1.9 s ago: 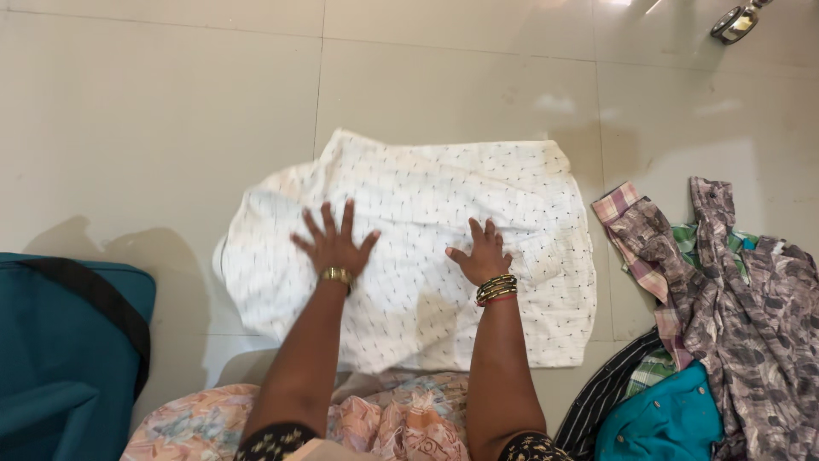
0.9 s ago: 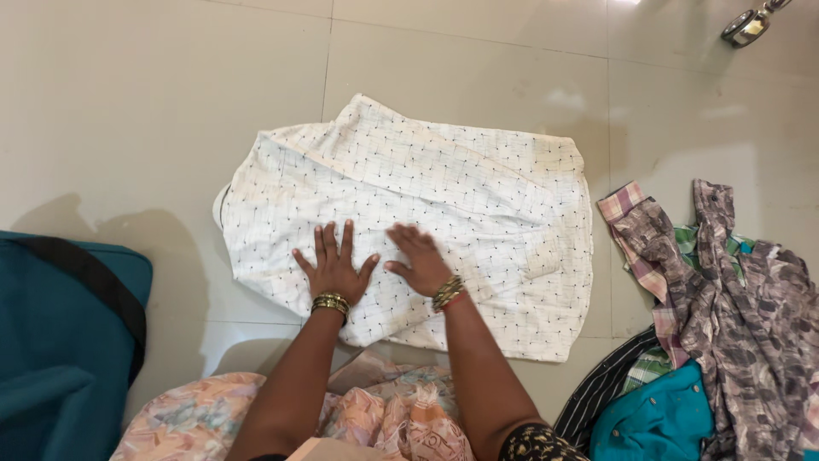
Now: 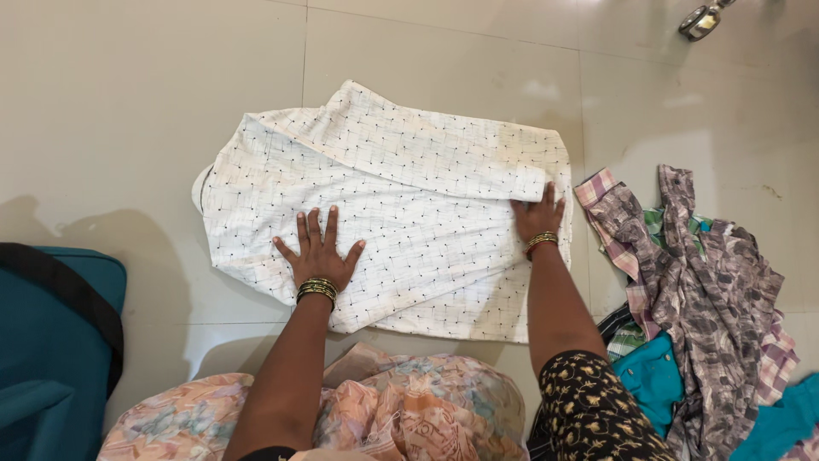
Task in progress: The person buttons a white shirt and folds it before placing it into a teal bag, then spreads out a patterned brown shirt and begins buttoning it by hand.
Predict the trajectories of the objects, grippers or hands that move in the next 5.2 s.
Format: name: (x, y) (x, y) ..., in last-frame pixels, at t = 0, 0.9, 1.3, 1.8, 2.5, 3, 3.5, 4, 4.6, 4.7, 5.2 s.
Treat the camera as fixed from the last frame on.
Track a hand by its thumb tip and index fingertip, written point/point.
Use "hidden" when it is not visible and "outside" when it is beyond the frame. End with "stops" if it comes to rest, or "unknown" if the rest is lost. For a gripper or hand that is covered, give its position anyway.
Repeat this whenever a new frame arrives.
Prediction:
white patterned shirt: (390, 218) (399, 217) (397, 220) (408, 208) (394, 213) (398, 207) (396, 209) (396, 210) (397, 207) (395, 207) (392, 213)
left hand: (363, 244)/(333, 209) (363, 236)/(335, 202) (346, 248)/(328, 215) (190, 276)/(177, 266) (255, 277)/(239, 251) (255, 273)/(244, 259) (255, 273)/(245, 268) (254, 270)/(246, 267) (251, 269)/(240, 274) (249, 269)/(239, 274) (244, 271)/(237, 271)
right hand: (511, 201)/(526, 186) (545, 249)/(587, 238) (481, 299)/(502, 269) (477, 275)/(493, 257) (376, 295)/(382, 293) (344, 309)/(355, 299) (336, 315)/(347, 315) (336, 317)/(353, 327) (344, 321)/(354, 334) (345, 322)/(356, 335) (346, 331)/(356, 341)

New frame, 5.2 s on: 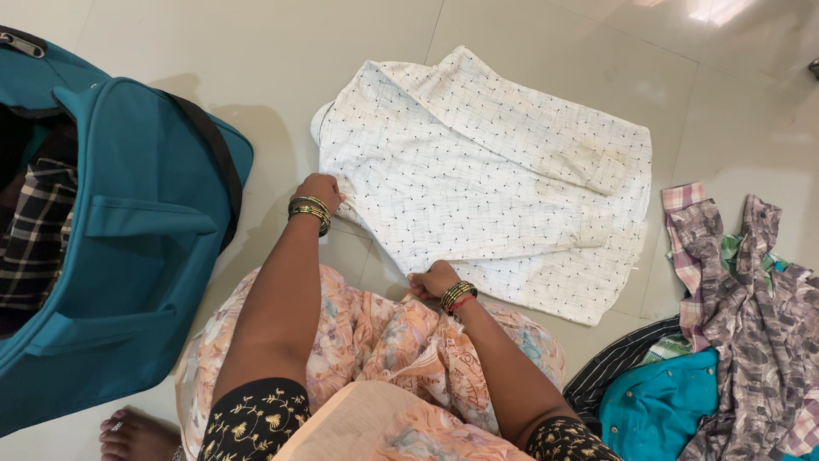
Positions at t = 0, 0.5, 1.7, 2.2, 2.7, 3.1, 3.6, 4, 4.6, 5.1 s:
white patterned shirt: (484, 182) (484, 181) (483, 182) (496, 168) (487, 180) (495, 187) (485, 192) (478, 203) (477, 181) (475, 179)
left hand: (343, 196)/(336, 195) (420, 240)/(415, 226) (426, 267)/(450, 208) (443, 255)/(461, 199) (420, 261)/(438, 212) (347, 230)/(358, 199) (350, 213)/(363, 206) (359, 229)/(358, 219) (367, 174)/(356, 177) (473, 222)/(465, 192)
right hand: (410, 276)/(416, 287) (404, 300)/(409, 302) (525, 226)/(549, 202) (535, 211)/(559, 188) (561, 230)/(574, 211) (578, 320)/(598, 292) (577, 320)/(587, 303) (594, 319)/(595, 307) (619, 219)/(626, 226) (610, 229)/(616, 237)

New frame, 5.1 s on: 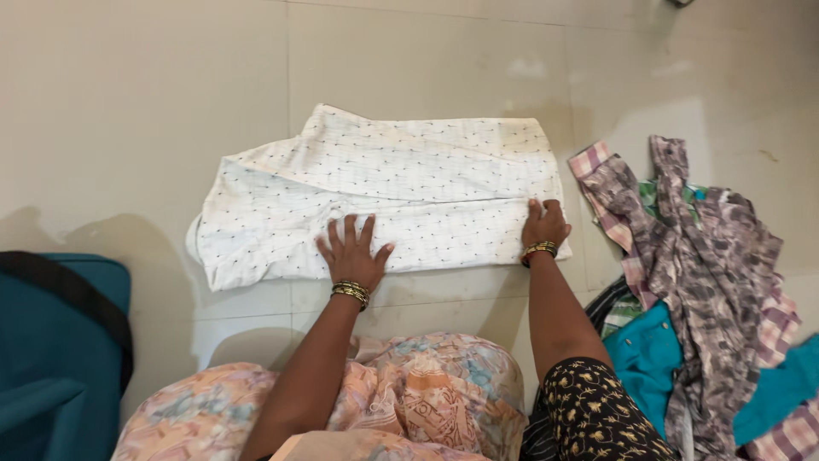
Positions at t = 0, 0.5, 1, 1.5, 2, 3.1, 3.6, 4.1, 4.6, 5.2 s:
white patterned shirt: (381, 197) (379, 193) (383, 196) (393, 237) (405, 242) (401, 230) (404, 248) (397, 249) (382, 241) (380, 235)
left hand: (389, 247)/(370, 218) (398, 248)/(376, 211) (392, 254)/(369, 214) (320, 270)/(294, 243) (283, 208)/(275, 212) (362, 163)/(366, 161) (361, 243)/(355, 233) (370, 229)/(345, 193) (360, 223)/(333, 184) (359, 216)/(324, 179)
right hand: (534, 202)/(544, 207) (443, 234)/(450, 207) (481, 235)/(495, 206) (483, 283)/(495, 250) (458, 212)/(461, 206) (443, 213)/(457, 204) (541, 213)/(534, 227) (535, 244)/(533, 245) (550, 241)/(554, 237) (536, 213)/(544, 210)

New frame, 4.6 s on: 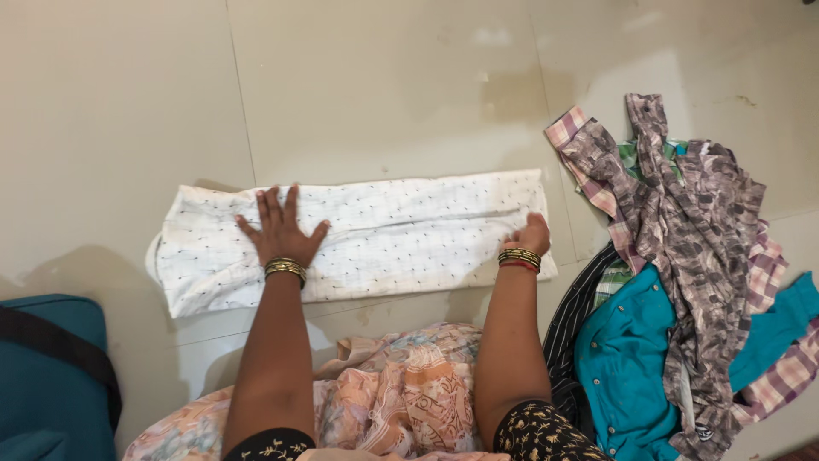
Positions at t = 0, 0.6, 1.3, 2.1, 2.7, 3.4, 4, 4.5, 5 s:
white patterned shirt: (356, 241) (351, 235) (351, 238) (355, 238) (365, 241) (367, 243) (350, 247) (344, 255) (338, 263)
left hand: (327, 225)/(292, 187) (325, 218)/(282, 183) (326, 223)/(280, 182) (327, 223)/(282, 183) (241, 216)/(174, 204) (378, 212)/(354, 186) (383, 222)/(357, 192) (376, 231)/(348, 203) (373, 236)/(345, 210)
right hand: (532, 217)/(536, 213) (512, 191)/(520, 186) (508, 217)/(529, 205) (447, 187)/(471, 166) unknown

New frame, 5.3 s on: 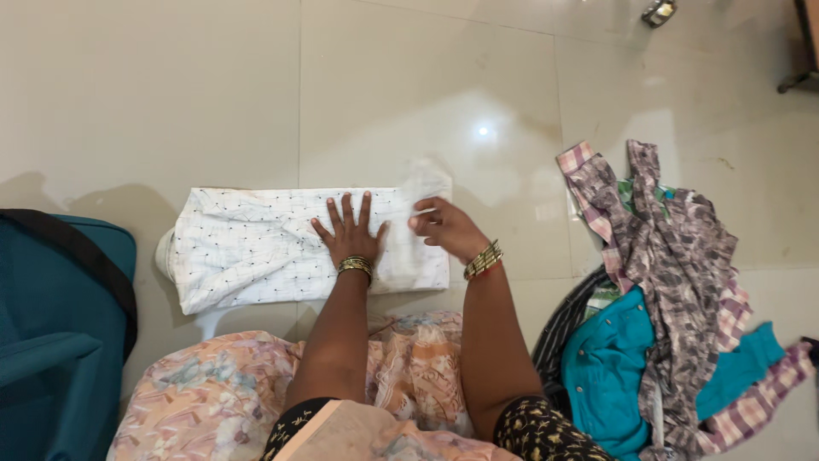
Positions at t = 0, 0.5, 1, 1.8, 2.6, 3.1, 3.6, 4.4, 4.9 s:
white patterned shirt: (330, 245) (318, 234) (315, 230) (315, 228) (312, 233) (305, 235) (309, 234) (309, 207) (303, 212)
left hand: (384, 224)/(364, 195) (372, 216)/(351, 186) (374, 214)/(353, 188) (383, 202)/(381, 178) (408, 205)/(388, 172) (375, 172)/(364, 175) (415, 239)/(402, 201) (417, 199)/(394, 163) (413, 190)/(386, 156)
right hand: (427, 219)/(430, 210) (428, 219)/(430, 214) (397, 243)/(396, 220) (398, 259)/(389, 250) (423, 215)/(433, 190) (420, 218)/(429, 191) (431, 210)/(437, 188) (454, 224)/(458, 211) (411, 234)/(442, 205)

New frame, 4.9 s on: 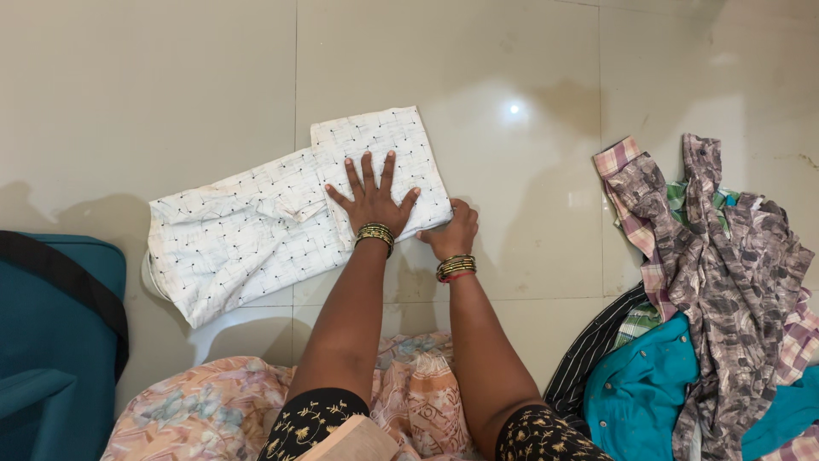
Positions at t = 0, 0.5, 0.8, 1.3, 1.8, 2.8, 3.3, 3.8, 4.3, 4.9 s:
white patterned shirt: (302, 215) (302, 213) (303, 213) (300, 212) (290, 183) (368, 182) (370, 183) (363, 217) (352, 204) (340, 202)
left hand: (418, 190)/(389, 153) (419, 190)/(389, 154) (419, 189)/(389, 153) (415, 183)/(384, 148) (372, 113)/(340, 100) (318, 259)/(336, 233) (333, 247)/(333, 241) (322, 248)/(321, 247) (308, 225)/(301, 208) (291, 232)/(273, 218)
right hand: (418, 235)/(452, 203) (440, 217)/(451, 206) (455, 218)/(457, 205) (451, 205)/(457, 195) (396, 226)/(394, 204) (455, 233)/(424, 218) (432, 232)/(420, 223) (429, 238)/(420, 232) (405, 212)/(407, 201) (390, 226)/(398, 207)

